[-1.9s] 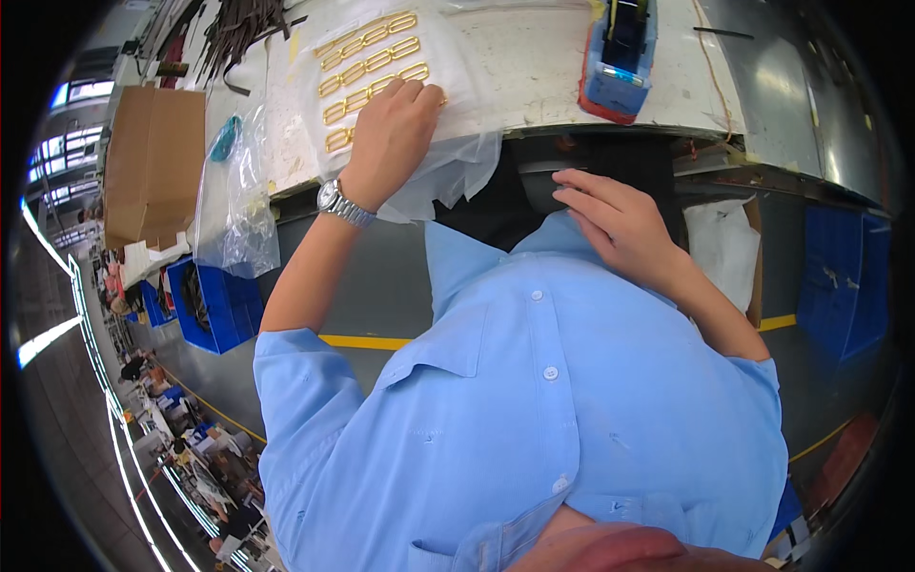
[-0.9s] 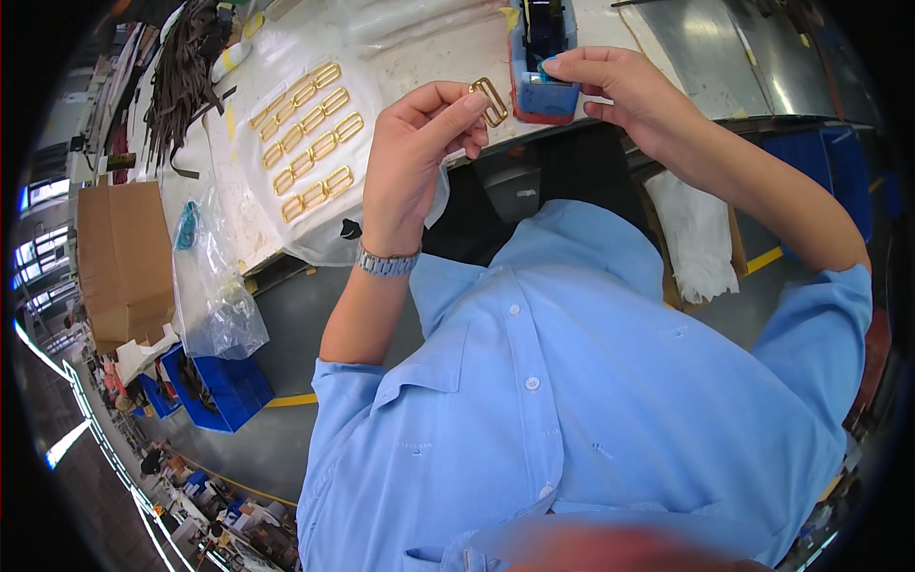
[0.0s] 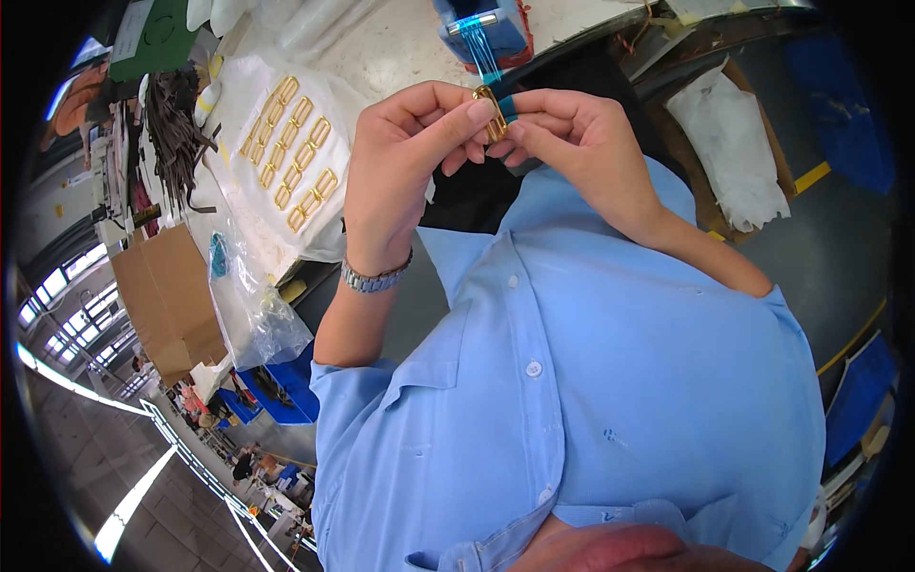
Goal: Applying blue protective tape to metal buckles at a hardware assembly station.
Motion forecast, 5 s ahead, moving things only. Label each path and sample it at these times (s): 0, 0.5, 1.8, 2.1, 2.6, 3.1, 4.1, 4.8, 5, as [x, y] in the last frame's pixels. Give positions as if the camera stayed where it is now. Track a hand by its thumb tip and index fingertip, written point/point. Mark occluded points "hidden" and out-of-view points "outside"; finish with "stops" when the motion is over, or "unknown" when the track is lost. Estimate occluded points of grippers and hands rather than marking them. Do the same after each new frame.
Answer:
gold metal buckle: [489, 113] [494, 105] [496, 103] [493, 93] [501, 92] [494, 78] [480, 76] [484, 78] [477, 79]
left hand: [484, 106]/[488, 112] [482, 93]/[488, 104] [475, 79]/[502, 87] [470, 79]/[507, 82] [485, 85]/[516, 94] [483, 80]/[501, 90] [477, 95]/[470, 85] [475, 52]/[477, 81] [467, 51]/[467, 82]
right hand: [516, 125]/[492, 111] [515, 124]/[493, 114] [525, 100]/[494, 113] [525, 104]/[497, 115] [529, 101]/[500, 111] [531, 52]/[501, 65] [512, 64]/[478, 70] [508, 60]/[485, 74] [496, 54]/[473, 63]

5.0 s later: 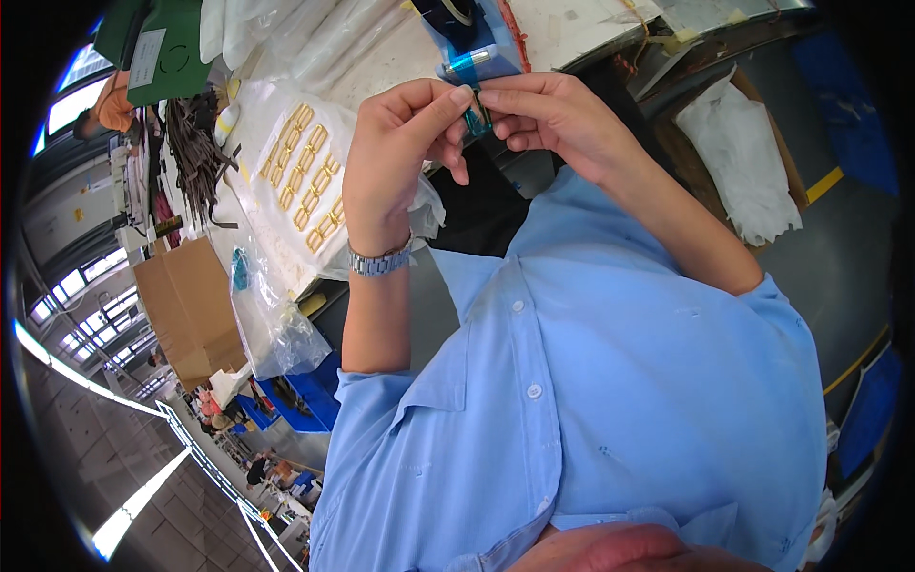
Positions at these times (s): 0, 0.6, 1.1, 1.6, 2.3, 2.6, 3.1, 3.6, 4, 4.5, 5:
gold metal buckle: [476, 113] [472, 109] [473, 104] [467, 101] [468, 98] [511, 128] [490, 184] [430, 128] [420, 115] stops
gold metal buckle: [337, 212] [337, 212] [337, 212] [337, 212] [337, 212] [337, 212] [337, 212] [337, 212] [338, 208] [339, 205] [335, 155]
left hand: [464, 88]/[466, 117] [467, 129]/[453, 109] [459, 107]/[456, 94] [451, 89]/[452, 85] [454, 83]/[455, 82] [492, 114]/[490, 107] [474, 172]/[479, 163] [436, 145]/[418, 121] [366, 150]/[353, 141] [350, 210]/[345, 205] [329, 157]/[334, 150]
right hand: [494, 88]/[473, 95] [490, 96]/[473, 104] [494, 93]/[476, 102] [489, 101]/[471, 106] [487, 78]/[464, 88] [518, 107]/[501, 119] [511, 175]/[493, 181] [475, 148]/[474, 154] [525, 165]/[517, 172] [530, 27]/[517, 23] [466, 48]/[479, 38]

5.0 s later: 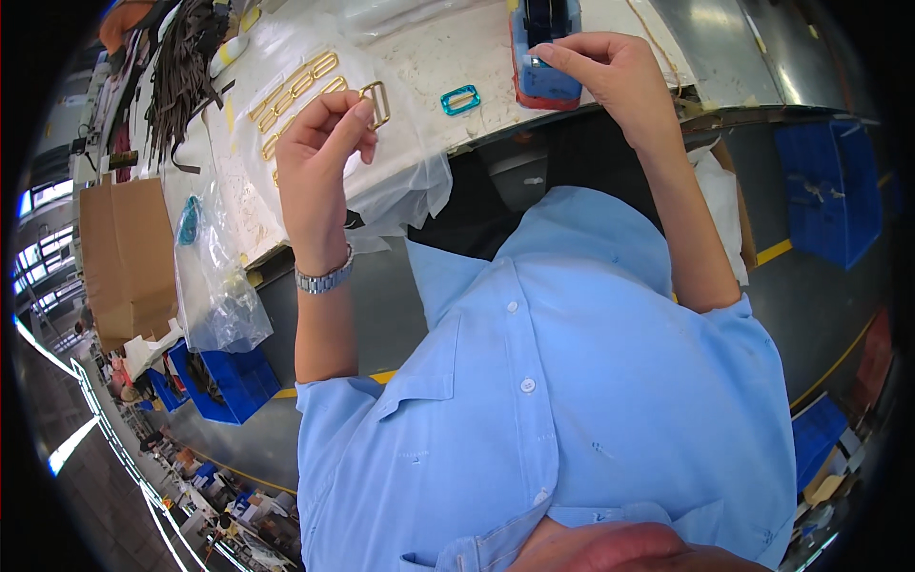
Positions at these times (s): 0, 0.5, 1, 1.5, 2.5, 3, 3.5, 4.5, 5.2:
gold metal buckle: [375, 104] [510, 124] [539, 166] [544, 162] [538, 160] [533, 152] [525, 140] [533, 129] [542, 105]
left hand: [361, 106]/[366, 102] [489, 118]/[496, 118] [530, 163]/[529, 162] [536, 155]/[533, 158] [519, 138]/[533, 146] [516, 124]/[533, 146] [512, 111]/[521, 135] [516, 163]/[512, 145] [532, 91]/[526, 117]
right hand: [540, 53]/[543, 50] [545, 164]/[538, 176] [550, 187]/[527, 177] [540, 190]/[521, 175] [563, 172]/[528, 174] [566, 144]/[540, 148] [540, 130]/[510, 126] [549, 126]/[526, 141] [555, 122]/[547, 139]

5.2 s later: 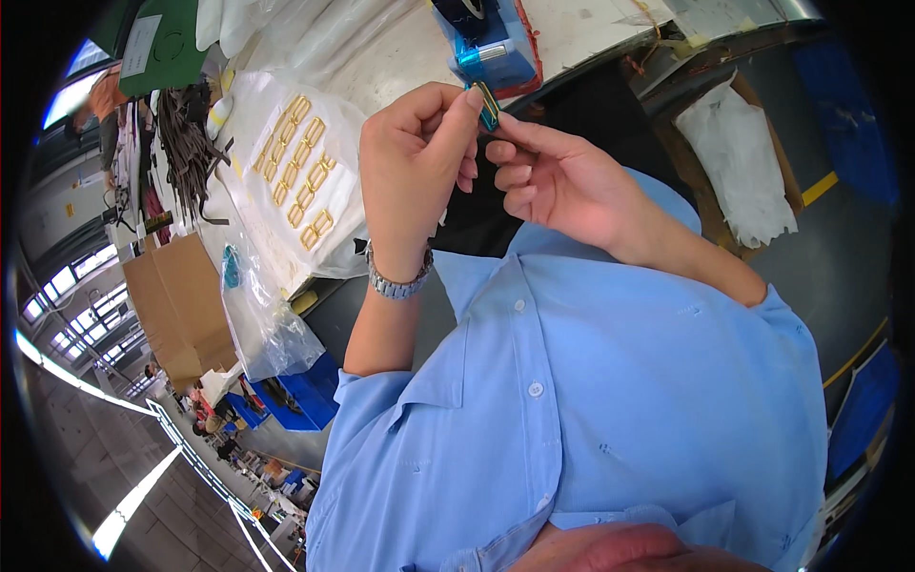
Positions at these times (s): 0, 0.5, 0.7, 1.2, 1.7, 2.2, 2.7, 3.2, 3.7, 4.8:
gold metal buckle: [485, 106] [474, 106] [477, 110] [487, 134] [486, 121] [481, 117] [523, 171] [505, 190] [495, 177] [495, 183]
left hand: [474, 91]/[482, 118] [467, 82]/[471, 111] [464, 83]/[470, 115] [480, 127]/[475, 137] [467, 125]/[468, 115] [463, 102]/[461, 98] [504, 177]/[505, 169] [488, 177]/[487, 161] [469, 172]/[464, 155] [481, 176]/[476, 167]
right hand: [518, 111]/[511, 134] [490, 85]/[474, 96] [487, 88]/[472, 103] [509, 119]/[484, 131] [514, 121]/[486, 127] [503, 99]/[482, 106] [528, 160]/[514, 165] [514, 170]/[511, 167] [506, 163]/[501, 152] [503, 173]/[498, 161]

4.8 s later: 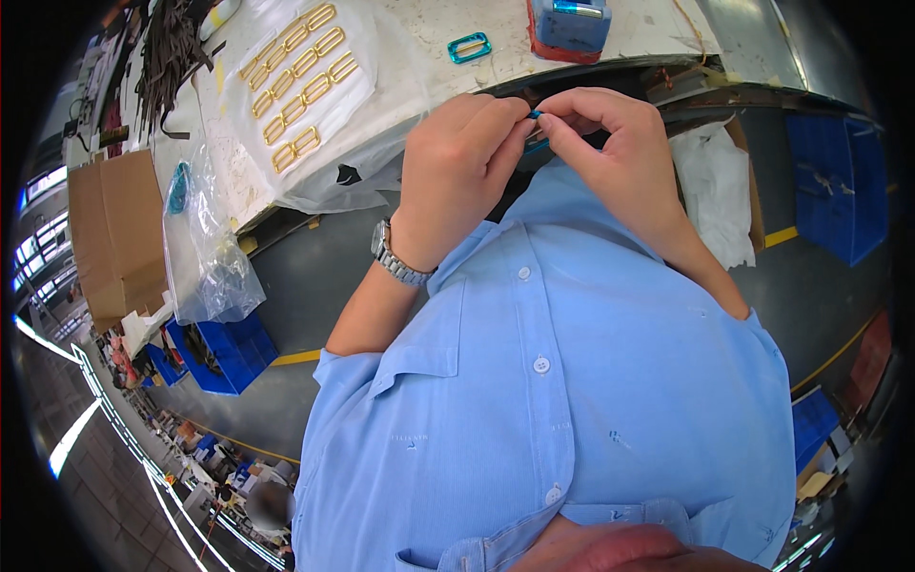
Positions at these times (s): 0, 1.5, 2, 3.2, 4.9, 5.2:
gold metal buckle: [536, 132] [463, 44] [470, 40] stops
gold metal buckle: [306, 140] [306, 140] [312, 136] [552, 76] [549, 82] [549, 69]
left hand: [522, 122]/[521, 111] [466, 60]/[459, 31] [313, 146]/[310, 144] [549, 66]/[549, 74] [532, 57]/[542, 74] [531, 42]/[544, 66]
right hand: [550, 124]/[544, 112] [551, 118]/[529, 118] [617, 3]/[601, 2] [570, 100]/[556, 98] [567, 129]/[540, 116] [558, 98]/[556, 45]

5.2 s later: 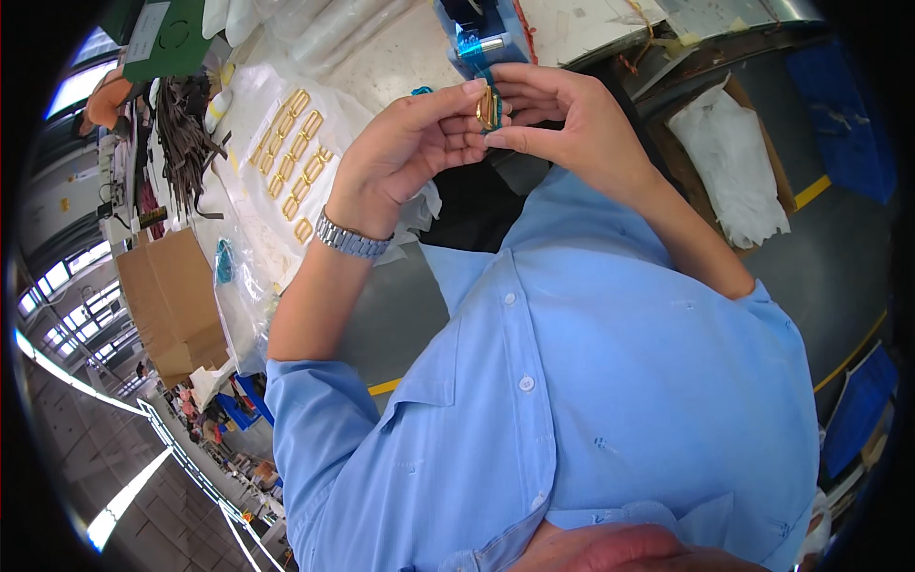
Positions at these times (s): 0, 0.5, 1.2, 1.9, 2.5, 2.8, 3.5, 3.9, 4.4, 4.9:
gold metal buckle: [489, 107] [487, 96] [485, 111] [481, 96] [477, 108] [480, 98] [482, 93] [479, 85] [494, 141] [470, 164]
left hand: [464, 88]/[489, 102] [468, 85]/[484, 106] [483, 134]/[481, 122] [461, 79]/[472, 96] [454, 84]/[453, 115] [461, 74]/[457, 98] [446, 63]/[449, 89] [489, 120]/[481, 100] [502, 150]/[507, 146] [460, 173]/[483, 171]
right hand: [497, 137]/[488, 81] [482, 120]/[476, 78] [482, 127]/[479, 112] [495, 127]/[480, 84] [475, 137]/[469, 108] [471, 123]/[467, 88] [472, 120]/[471, 88] [477, 100]/[470, 91] [515, 138]/[506, 136] [499, 140]/[485, 148]

